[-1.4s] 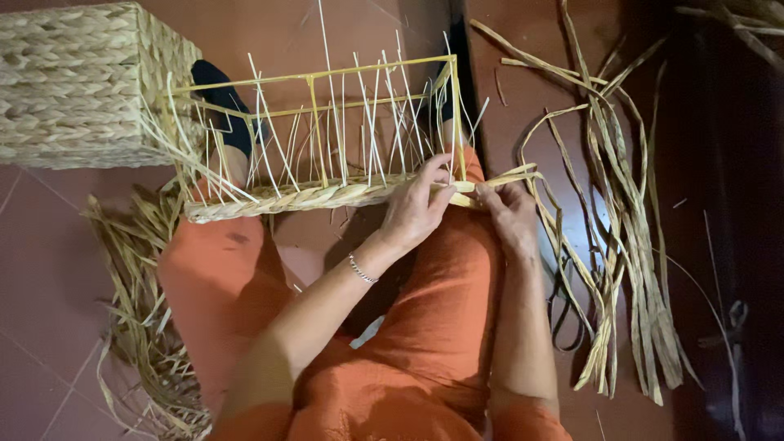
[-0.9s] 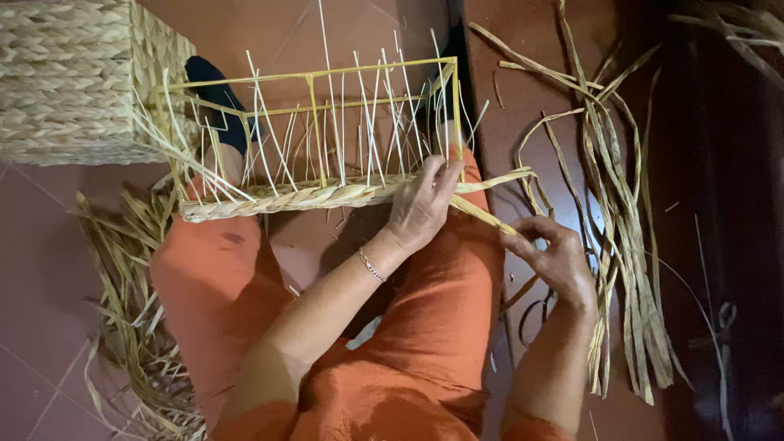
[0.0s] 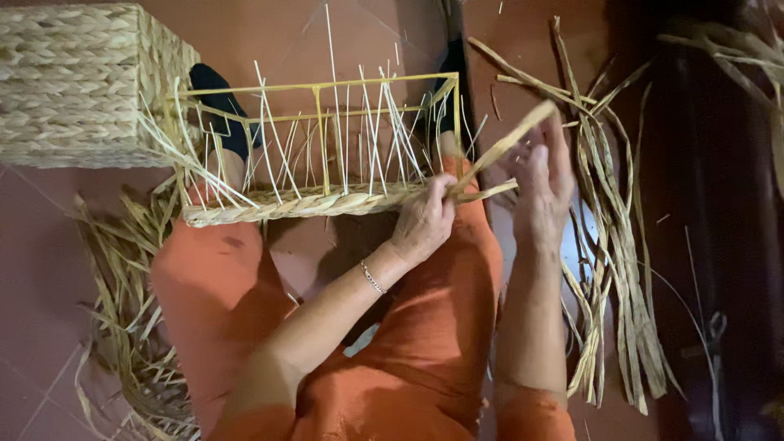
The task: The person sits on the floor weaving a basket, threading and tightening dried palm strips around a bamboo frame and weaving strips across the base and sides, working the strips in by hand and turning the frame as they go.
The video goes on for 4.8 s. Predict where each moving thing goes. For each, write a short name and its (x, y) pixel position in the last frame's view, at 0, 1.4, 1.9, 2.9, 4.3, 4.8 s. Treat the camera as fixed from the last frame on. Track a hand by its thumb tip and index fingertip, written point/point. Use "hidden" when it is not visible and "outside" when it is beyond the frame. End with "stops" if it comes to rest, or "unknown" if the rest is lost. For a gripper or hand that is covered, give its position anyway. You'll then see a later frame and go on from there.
partly woven basket with yellow frame: (321, 152) (322, 155) (320, 157) (280, 177) (197, 145) (153, 263)
left hand: (451, 194)/(449, 181) (449, 196)/(454, 202) (371, 210)/(379, 198) (256, 276)/(255, 258) (112, 160)/(116, 183) (29, 356)/(52, 351)
right hand: (538, 151)/(549, 118) (490, 166)/(484, 169) (507, 180)/(501, 188) (496, 252)/(503, 251) (340, 203)/(361, 168) (302, 315)/(327, 272)

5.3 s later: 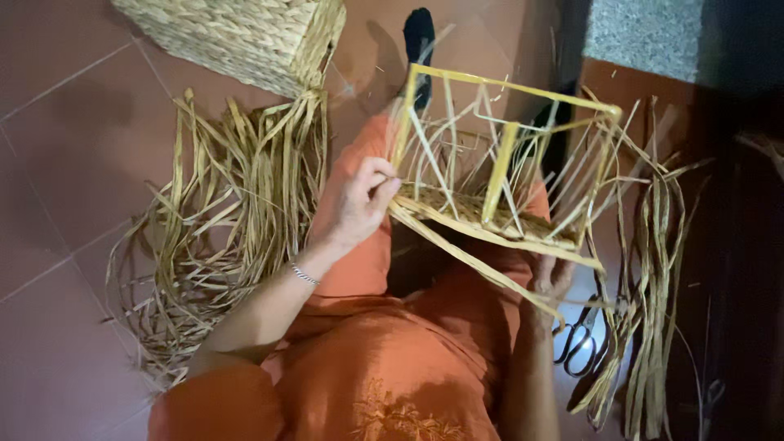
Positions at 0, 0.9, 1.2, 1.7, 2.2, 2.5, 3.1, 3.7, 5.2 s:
partly woven basket with yellow frame: (496, 165) (485, 119) (490, 119) (500, 122) (500, 119) (505, 118) (514, 123) (522, 133) (546, 161)
left hand: (396, 183)/(390, 174) (395, 184)/(403, 167) (406, 168)/(404, 160) (413, 151)/(401, 137) (426, 184)/(428, 169) (429, 171)/(427, 166) (444, 157)/(431, 158) (449, 171)/(441, 170) (444, 201)/(449, 195)
right hand: (549, 252)/(568, 230) (438, 208)/(446, 185) (428, 184)/(428, 166) (435, 177)/(433, 170) (471, 176)/(472, 135) (464, 166)/(472, 146) (476, 203)/(492, 209) (472, 197)/(485, 192) (614, 303)/(620, 301)

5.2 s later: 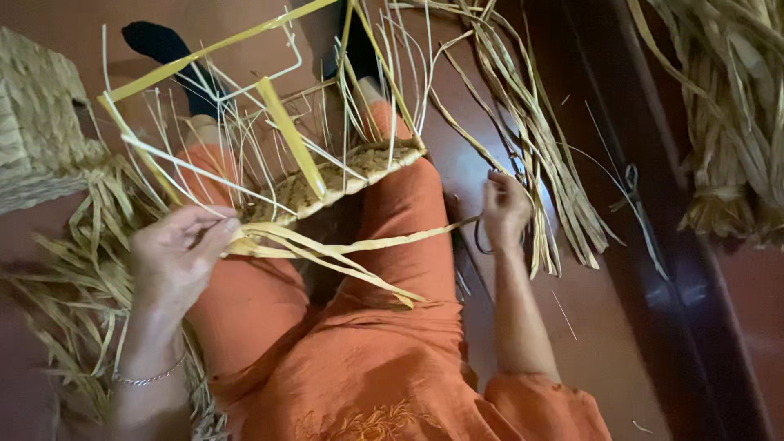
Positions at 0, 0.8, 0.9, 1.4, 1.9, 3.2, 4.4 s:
partly woven basket with yellow frame: (272, 123) (284, 135) (284, 135) (284, 135) (236, 118) (221, 95) (234, 92)
dried palm strip: hidden (514, 115) (513, 114) (515, 167) (333, 232) (296, 190) (291, 204)
left hand: (233, 225)/(234, 214) (254, 272)/(244, 262) (260, 276)/(253, 269) (380, 284)/(368, 245) (256, 263)/(267, 255) (206, 193)/(193, 193) (229, 197)/(232, 189)
right hand: (489, 178)/(492, 172) (540, 180)/(550, 177) (529, 211)/(542, 206) (519, 175)/(513, 179) (318, 235)/(324, 224) (213, 201)/(213, 190) (236, 180)/(227, 166)

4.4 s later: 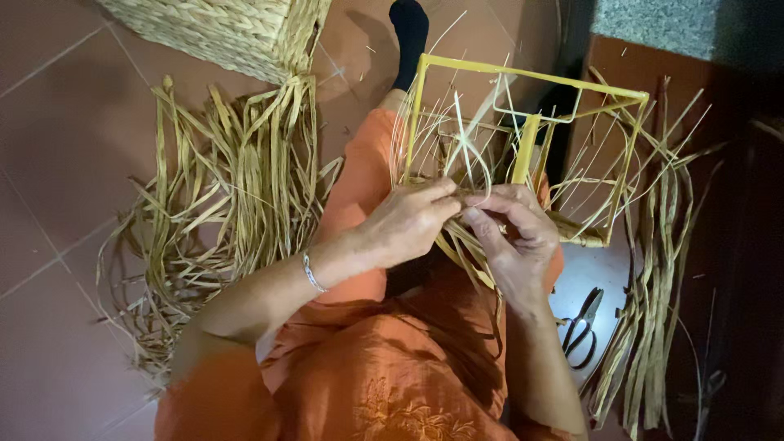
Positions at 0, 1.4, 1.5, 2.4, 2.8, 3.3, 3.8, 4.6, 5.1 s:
partly woven basket with yellow frame: (521, 153) (522, 162) (521, 162) (525, 159) (524, 165) (514, 173) (516, 181) (544, 191) (543, 180)
dried palm strip: (480, 251) (499, 250) (505, 235) (520, 237) (523, 252) (476, 280) (507, 319) (524, 318) (522, 300)
long dried palm strip: hidden hidden hidden hidden hidden hidden (658, 307) (662, 303) (645, 238)
left hand: (444, 215)/(452, 211) (437, 251)/(465, 229) (451, 248)/(467, 221) (457, 231)/(452, 222) (455, 219)/(442, 214) (450, 216)/(444, 215) (448, 233)/(444, 230) (464, 246)/(463, 223) (457, 229)/(464, 205)
right hand: (471, 213)/(474, 199) (494, 243)/(495, 244) (499, 231)/(508, 230) (522, 246)/(551, 215) (479, 235)/(506, 243) (507, 286)/(512, 279) (581, 380)/(583, 375) (652, 370)/(653, 362) (647, 280)/(642, 275)

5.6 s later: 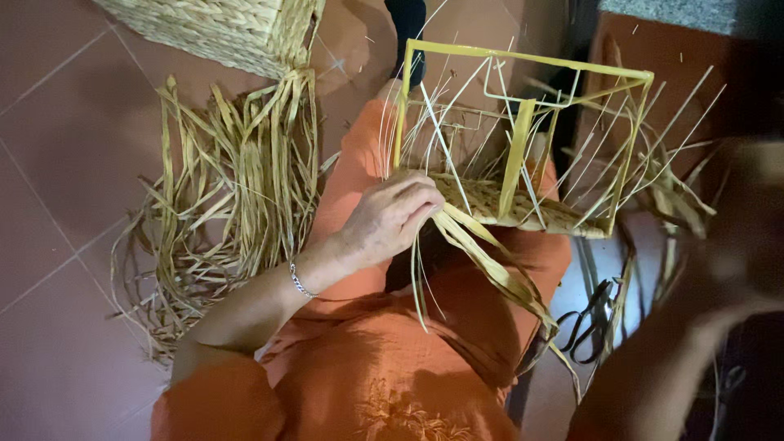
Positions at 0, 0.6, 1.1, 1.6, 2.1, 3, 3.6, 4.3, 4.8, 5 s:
long dried palm strip: (624, 225) (604, 224) (548, 220) (546, 225) (545, 226) (530, 240) (530, 241) (582, 251) (569, 284) (617, 204)
left hand: (436, 207)/(435, 202) (418, 225)/(428, 216) (423, 228)/(426, 218) (422, 225)/(420, 217) (421, 227)/(424, 219) (436, 188)/(443, 165) (434, 193)/(432, 190) (459, 212)/(479, 187) (455, 219)/(475, 210) (480, 242)/(470, 214)

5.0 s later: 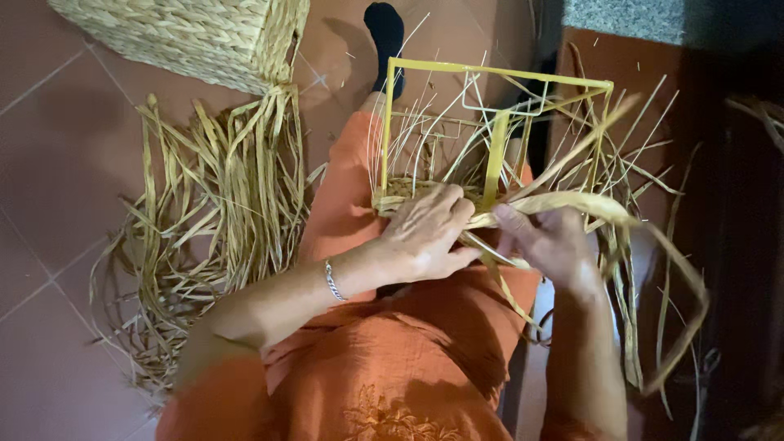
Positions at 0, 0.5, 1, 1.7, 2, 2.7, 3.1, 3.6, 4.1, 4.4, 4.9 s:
long dried palm strip: (588, 205) (576, 231) (550, 271) (527, 246) (526, 247) (557, 237) (564, 240) (630, 228) (631, 199) (613, 114) (520, 94)
left hand: (466, 245)/(456, 219) (464, 233)/(462, 227) (457, 213)/(453, 208) (455, 199)/(464, 188) (458, 205)/(464, 188) (458, 202)/(463, 173) (484, 243)/(484, 221) (475, 218)/(487, 201) (491, 217)/(489, 201) (488, 216)/(487, 197) (480, 186)/(475, 167)
right hand: (499, 211)/(497, 219) (495, 224)/(499, 208) (479, 218)/(494, 228) (480, 277)/(470, 278) (517, 258)/(497, 252) (540, 232)/(539, 228) (543, 232)/(540, 227) (682, 247)/(698, 227) (684, 220)/(659, 216) (615, 126)/(597, 115) (510, 187)/(510, 181)

